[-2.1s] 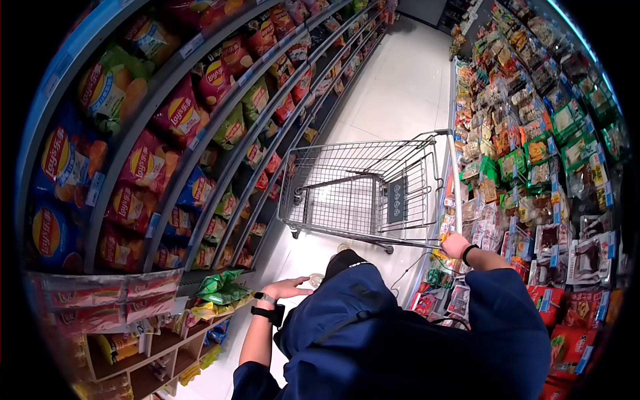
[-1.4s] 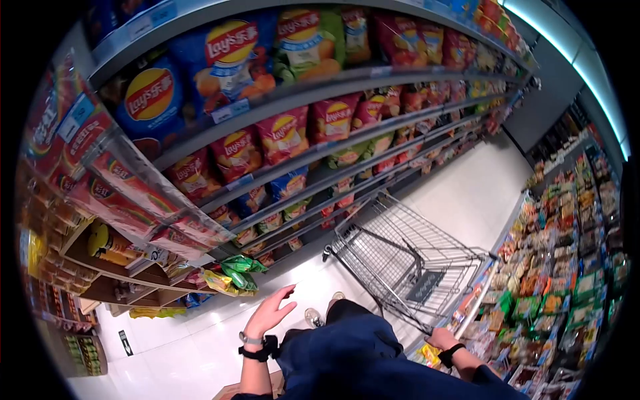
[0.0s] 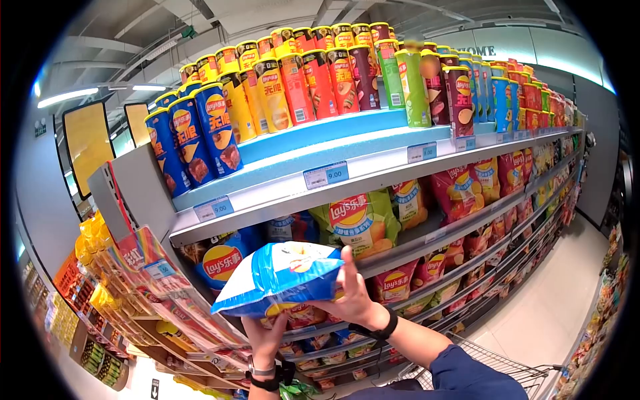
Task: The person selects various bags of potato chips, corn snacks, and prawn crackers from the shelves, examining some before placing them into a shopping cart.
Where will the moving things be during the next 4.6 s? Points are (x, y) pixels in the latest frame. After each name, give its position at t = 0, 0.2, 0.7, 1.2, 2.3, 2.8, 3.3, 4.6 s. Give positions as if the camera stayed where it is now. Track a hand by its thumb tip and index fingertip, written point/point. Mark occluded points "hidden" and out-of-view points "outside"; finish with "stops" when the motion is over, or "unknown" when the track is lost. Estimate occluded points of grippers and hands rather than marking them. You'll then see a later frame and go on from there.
blue Lay's chip bag: (280, 278) (288, 282) (296, 301) (332, 357) (469, 371) outside outside outside
left hand: (286, 309)/(261, 290) (302, 323)/(278, 295) (300, 342)/(271, 310) (314, 389)/(315, 379) (415, 367)/(417, 371) (421, 374)/(418, 383) (452, 385)/(446, 389) (300, 370)/(300, 358)
right hand: (308, 298)/(351, 245) (320, 292)/(340, 228) (326, 333)/(329, 301) (340, 381)/(347, 363) (485, 378)/(493, 371) outside outside (388, 346)/(387, 337)

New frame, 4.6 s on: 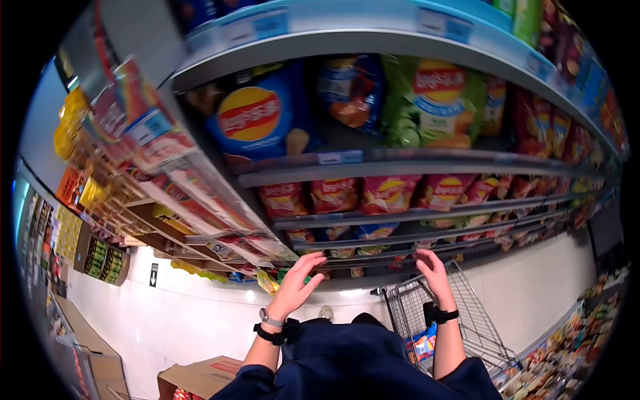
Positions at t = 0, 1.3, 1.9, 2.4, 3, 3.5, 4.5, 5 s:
blue Lay's chip bag with black top: (252, 115) (283, 120) (280, 152) (418, 162) (442, 260) (501, 315) (424, 326) (416, 329)
left hand: (322, 274)/(324, 258) (264, 262)/(265, 234) (270, 279)/(278, 255) (287, 269)/(292, 242) (421, 289)/(421, 265) (490, 332)/(494, 319) (439, 335)/(437, 318) (429, 342)/(432, 326)
right hand: (417, 261)/(417, 249) (290, 122)/(300, 99) (283, 163)/(287, 135) (426, 205)/(447, 191) (454, 302)/(468, 280) (501, 351)/(511, 336) (430, 337)/(429, 336) (425, 350)/(425, 352)

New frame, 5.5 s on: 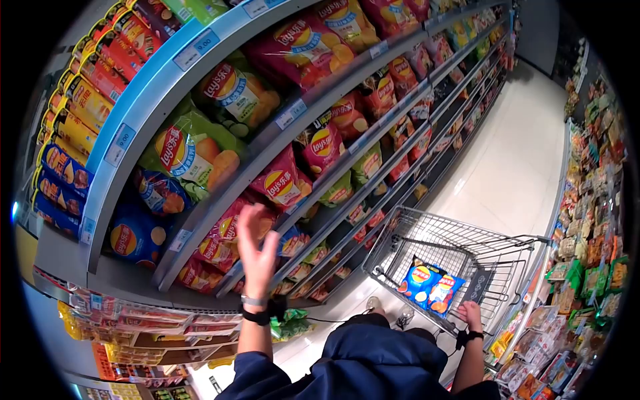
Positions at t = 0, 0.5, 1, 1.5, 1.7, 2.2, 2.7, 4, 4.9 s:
green Lay's chip bag: (190, 155) (193, 156) (303, 258) (350, 223) (374, 214) (386, 219) (412, 220) (406, 255) (441, 222)
left hand: (275, 231)/(252, 203) (165, 165)/(154, 159) (259, 258)/(247, 245) (299, 211)/(306, 194) (342, 238)/(346, 213) (358, 240)/(368, 218) (385, 245)/(388, 217) (318, 271)/(318, 261) (368, 257)/(374, 249)
right hand: (464, 298)/(462, 302) (453, 298)/(460, 292) (381, 265)/(404, 225) (361, 267)/(376, 241) (380, 254)/(390, 238) (398, 260)/(407, 246) (427, 265)/(433, 252) (411, 265)/(418, 266) (440, 316)/(443, 320)

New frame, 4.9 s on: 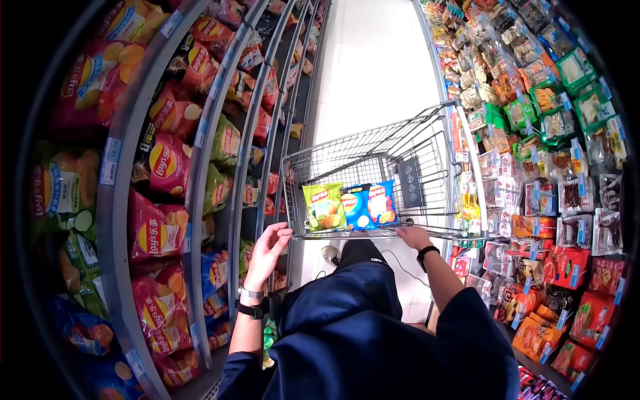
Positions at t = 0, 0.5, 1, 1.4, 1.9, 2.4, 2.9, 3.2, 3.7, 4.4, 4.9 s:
wire shopping cart: (372, 182) (373, 167) (375, 139) (378, 131) (381, 128) (395, 125) stops
green Lay's chip bag: (62, 185) (62, 185) (62, 185) (67, 193) (67, 202) (279, 52) (354, 50) (356, 66) (344, 72) (311, 82) (339, 118)
left hand: (286, 234)/(287, 222) (221, 222)/(220, 207) (67, 216)/(74, 220) (33, 205)/(29, 221) (67, 230)/(55, 244) (241, 35)/(208, 34) (354, 66)/(333, 53) (356, 82)/(335, 66) (349, 90)/(323, 76) (282, 96)/(276, 90) (238, 133)/(237, 130)
right hand: (396, 228)/(401, 229) (391, 218)/(390, 210) (391, 191)/(391, 188) (400, 181)/(396, 175) (406, 178)/(403, 173) (375, 90)/(363, 53) (384, 63)/(381, 50) (384, 71)/(378, 64) (374, 75)/(367, 71) (334, 76)/(328, 79) (340, 117)/(341, 117)

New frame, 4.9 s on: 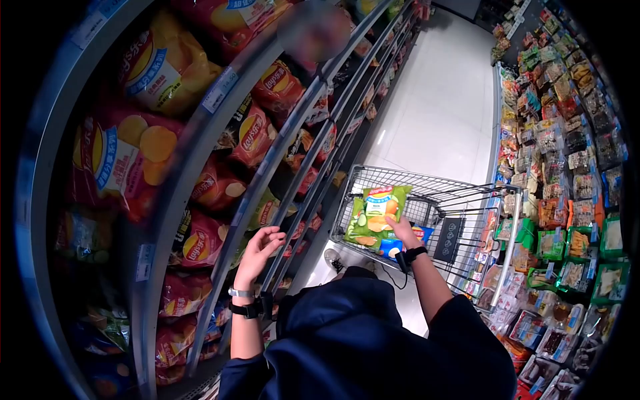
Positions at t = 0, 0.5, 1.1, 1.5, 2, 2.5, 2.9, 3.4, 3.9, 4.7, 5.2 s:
wire shopping cart: (418, 228) (418, 228) (417, 225) (431, 210) (443, 190) (446, 180) (450, 176) stops
green Lay's chip bag: (382, 209) (364, 223) (388, 188) stops
pink Lay's chip bag: (122, 162) (122, 162) (122, 162) (122, 162) (117, 156) (276, 126) (369, 140) (418, 147) (375, 154) (381, 151) (445, 176)
left hand: (278, 237)/(278, 226) (270, 240)/(271, 230) (304, 216)/(309, 207) (237, 183)/(240, 161) (96, 188)/(100, 185) (257, 163)/(235, 150) (365, 133)/(357, 124) (422, 141)/(411, 131) (394, 184)/(358, 156) (396, 161)/(376, 143) (448, 157)/(435, 139)
right hand: (383, 216)/(384, 212) (373, 228)/(382, 228) (399, 266)/(405, 267) (410, 249)/(418, 251) (431, 236)/(437, 230) (444, 228)/(450, 223) (441, 202)/(438, 197) (456, 168)/(447, 151) (416, 164)/(405, 149) (421, 151)/(414, 142) (473, 160)/(464, 165)

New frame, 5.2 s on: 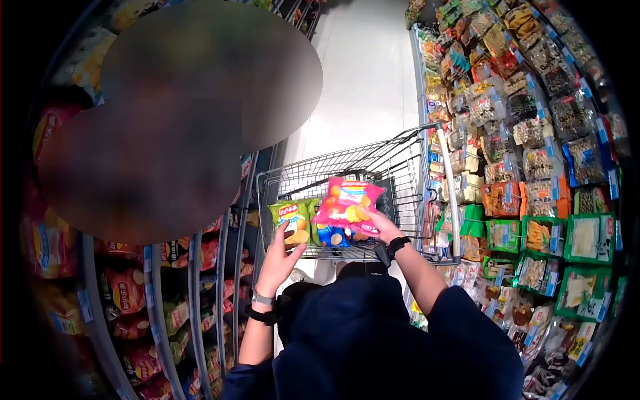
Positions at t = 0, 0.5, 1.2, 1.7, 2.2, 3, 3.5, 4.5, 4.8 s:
pink Lay's chip bag: (347, 205) (342, 186) stops
yellow Lay's chip bag: (65, 305) (65, 305) (65, 305) (71, 317) (99, 347) (278, 195) (303, 180) (301, 196) (313, 196)
left hand: (303, 243)/(287, 219) (292, 268)/(275, 250) (102, 313)/(90, 304) (59, 329)/(55, 331) (109, 379)/(103, 383) (257, 212)/(242, 206) (308, 217)/(292, 196) (286, 297)/(274, 292) (286, 289)/(275, 284)
right hand: (362, 203)/(355, 206) (306, 219)/(305, 229) (331, 185)/(327, 186) (344, 193)/(339, 194) (325, 184)/(322, 179) (317, 222)/(308, 183) (345, 192)/(334, 172) (313, 188)/(307, 191) (326, 191)/(319, 192)

